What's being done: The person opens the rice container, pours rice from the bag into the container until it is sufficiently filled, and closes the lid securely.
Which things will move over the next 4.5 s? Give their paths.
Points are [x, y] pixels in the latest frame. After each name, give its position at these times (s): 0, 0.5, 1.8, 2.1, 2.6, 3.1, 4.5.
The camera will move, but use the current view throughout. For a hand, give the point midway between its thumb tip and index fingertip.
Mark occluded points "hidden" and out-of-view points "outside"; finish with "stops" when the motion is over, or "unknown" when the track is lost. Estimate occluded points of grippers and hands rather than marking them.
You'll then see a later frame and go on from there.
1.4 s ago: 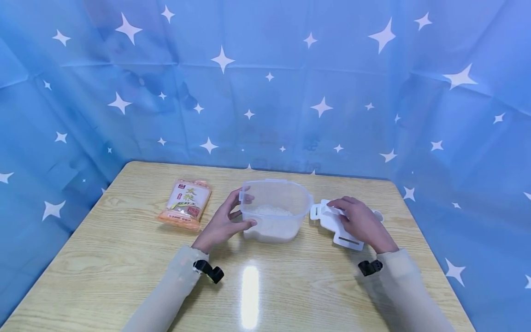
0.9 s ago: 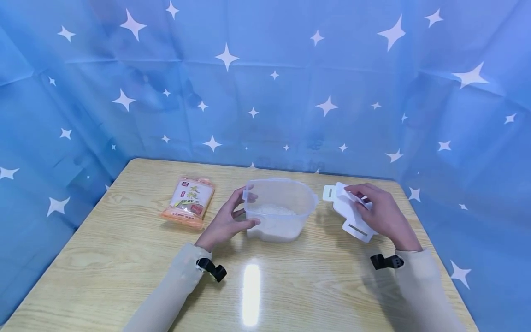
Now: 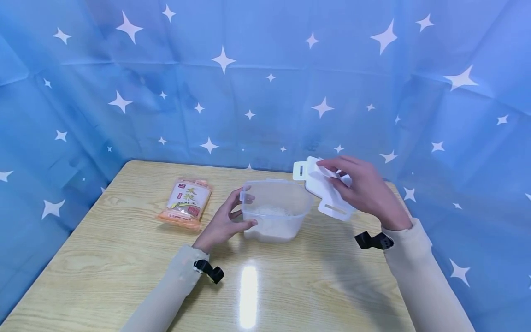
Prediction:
white container lid with spout: [330, 186] [305, 188] [274, 200] stops
clear plastic rice container: [275, 212] [273, 214] [272, 225] [272, 226] stops
right hand: [332, 173] [302, 175] [263, 188] [262, 189] [262, 189] [262, 189] [273, 219]

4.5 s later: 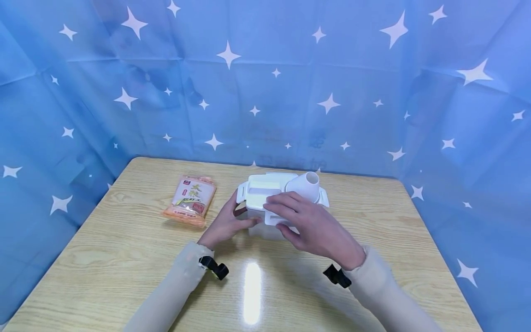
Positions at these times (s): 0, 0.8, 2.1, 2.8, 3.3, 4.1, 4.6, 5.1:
left hand: [263, 201] [263, 201] [263, 202] [263, 202] [261, 201] [246, 185] [250, 189] [252, 191]
right hand: [279, 217] [280, 216] [281, 216] [282, 218] [298, 203] [331, 180] [326, 186] [323, 192]

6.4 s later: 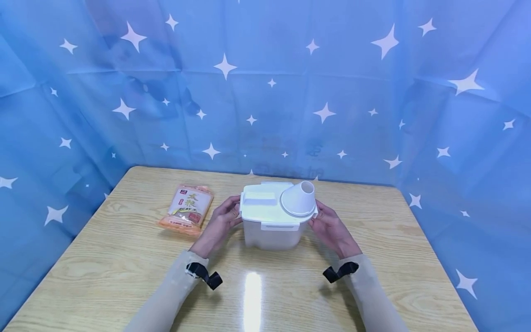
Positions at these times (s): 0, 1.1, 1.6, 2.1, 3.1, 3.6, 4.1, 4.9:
left hand: [250, 202] [254, 213] [259, 214] [259, 213] [264, 205] [264, 215] [269, 217] [271, 210]
right hand: [314, 204] [320, 196] [310, 192] [309, 194] [311, 206] [311, 203] [309, 206] [300, 215]

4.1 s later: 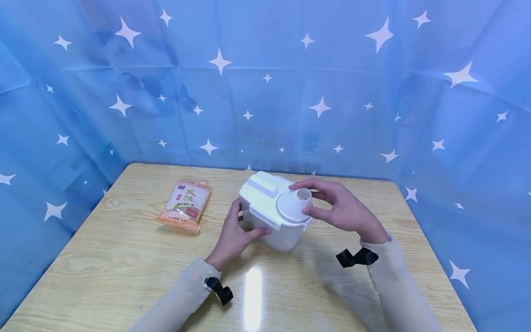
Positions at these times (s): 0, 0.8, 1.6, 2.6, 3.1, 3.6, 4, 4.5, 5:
left hand: [265, 211] [267, 205] [262, 206] [272, 222] [271, 221] [271, 217] [270, 217] [272, 223] [277, 226]
right hand: [303, 201] [295, 209] [296, 209] [297, 209] [294, 211] [287, 212] [286, 213] [295, 191] [291, 189]

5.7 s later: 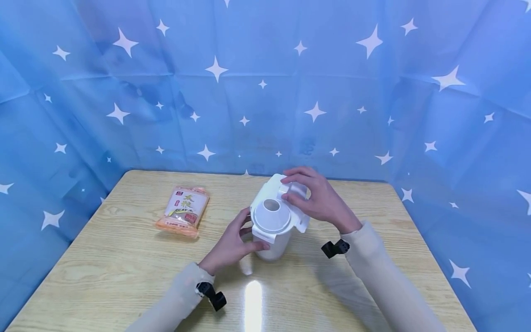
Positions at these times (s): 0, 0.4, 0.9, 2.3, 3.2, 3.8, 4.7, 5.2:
left hand: [271, 225] [268, 220] [266, 220] [263, 215] [265, 218] [261, 208] stops
right hand: [289, 191] [291, 192] [292, 192] [295, 195] [300, 195] [298, 195] [289, 206] [278, 219]

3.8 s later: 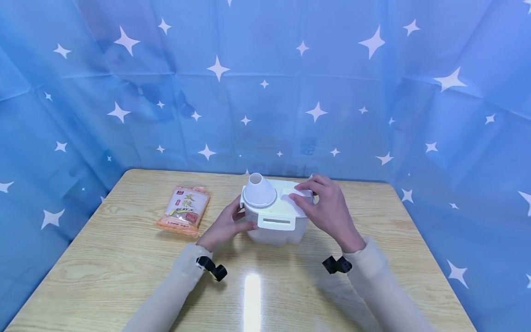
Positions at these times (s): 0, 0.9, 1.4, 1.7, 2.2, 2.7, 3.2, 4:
right hand: [300, 195] [291, 206] [280, 219] stops

